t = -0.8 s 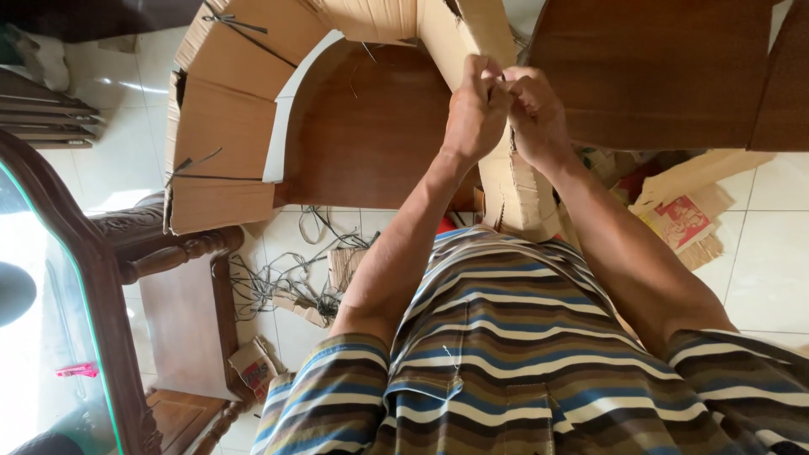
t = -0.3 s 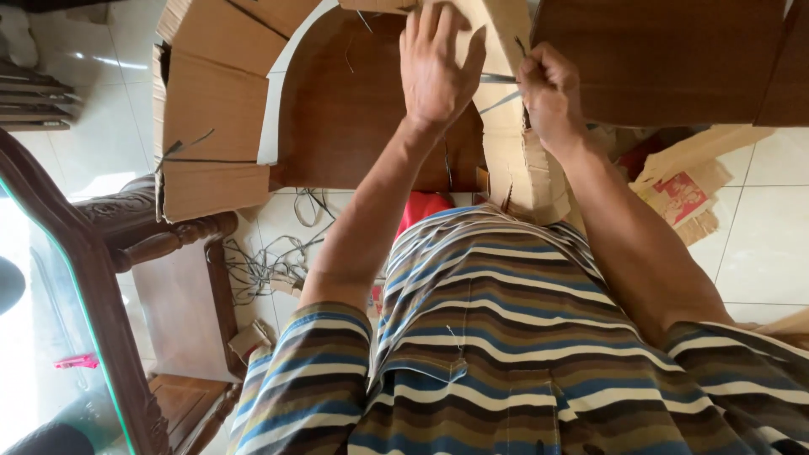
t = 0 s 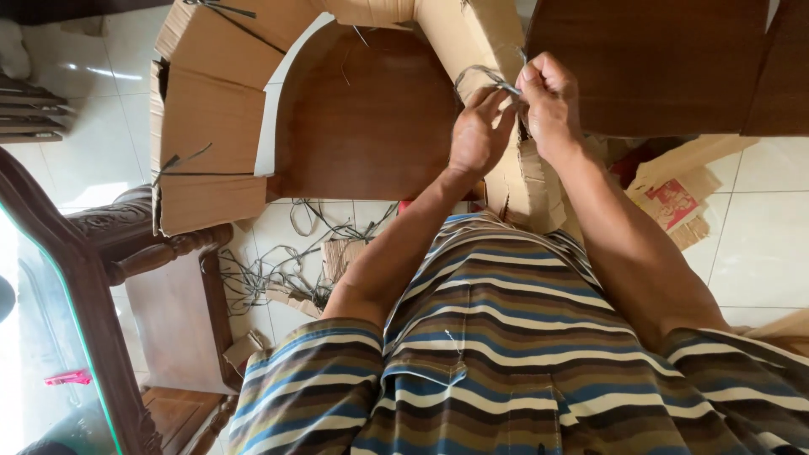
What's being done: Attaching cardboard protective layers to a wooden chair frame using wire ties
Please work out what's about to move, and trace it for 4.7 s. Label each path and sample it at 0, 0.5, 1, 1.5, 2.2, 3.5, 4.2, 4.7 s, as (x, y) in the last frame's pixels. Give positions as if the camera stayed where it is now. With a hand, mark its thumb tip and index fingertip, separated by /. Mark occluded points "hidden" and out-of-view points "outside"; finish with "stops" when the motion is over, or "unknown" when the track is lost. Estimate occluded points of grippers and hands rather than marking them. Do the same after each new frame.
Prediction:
gray plastic tie string: (493, 80) (505, 49) (491, 68) (520, 60) (521, 87) (526, 83) (513, 26) (521, 18)
left hand: (515, 107)/(514, 90) (517, 89)/(523, 104) (534, 88)/(524, 108) (529, 70)/(520, 93) (516, 68)/(518, 53) (489, 100)/(494, 95) (500, 73)/(500, 101) (513, 69)/(511, 95)
right hand: (524, 70)/(526, 91) (562, 50)/(553, 55) (514, 63)/(518, 79) (543, 81)/(545, 68) (536, 98)/(526, 107) (572, 65)/(576, 73) (615, 3)/outside (565, 27)/(556, 43)

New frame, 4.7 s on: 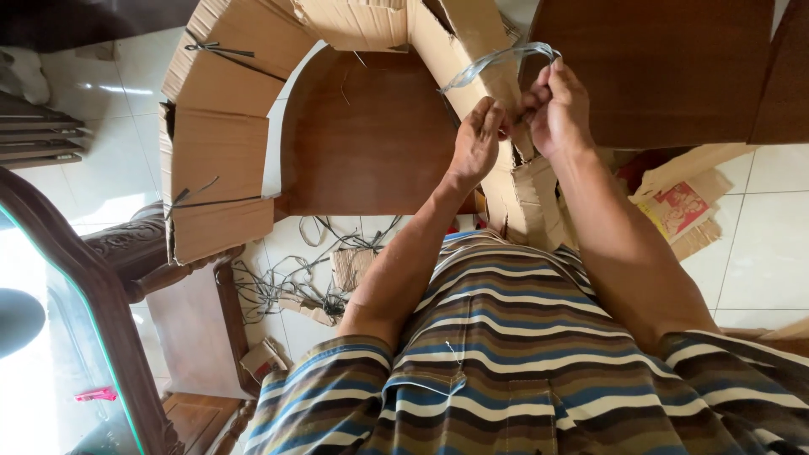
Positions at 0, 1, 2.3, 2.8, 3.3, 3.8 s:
gray plastic tie string: (508, 54) (528, 55) (491, 82) (480, 93) (481, 89) (485, 90)
left hand: (502, 104)/(501, 129) (514, 93)/(519, 113) (516, 109)/(511, 118) (504, 100)/(494, 117) (503, 101)/(500, 111) (470, 116)/(476, 108)
right hand: (552, 61)/(544, 77) (591, 44)/(576, 76) (533, 109)/(529, 110) (522, 103)/(520, 75) (506, 116)/(510, 117) (509, 106)/(512, 101)

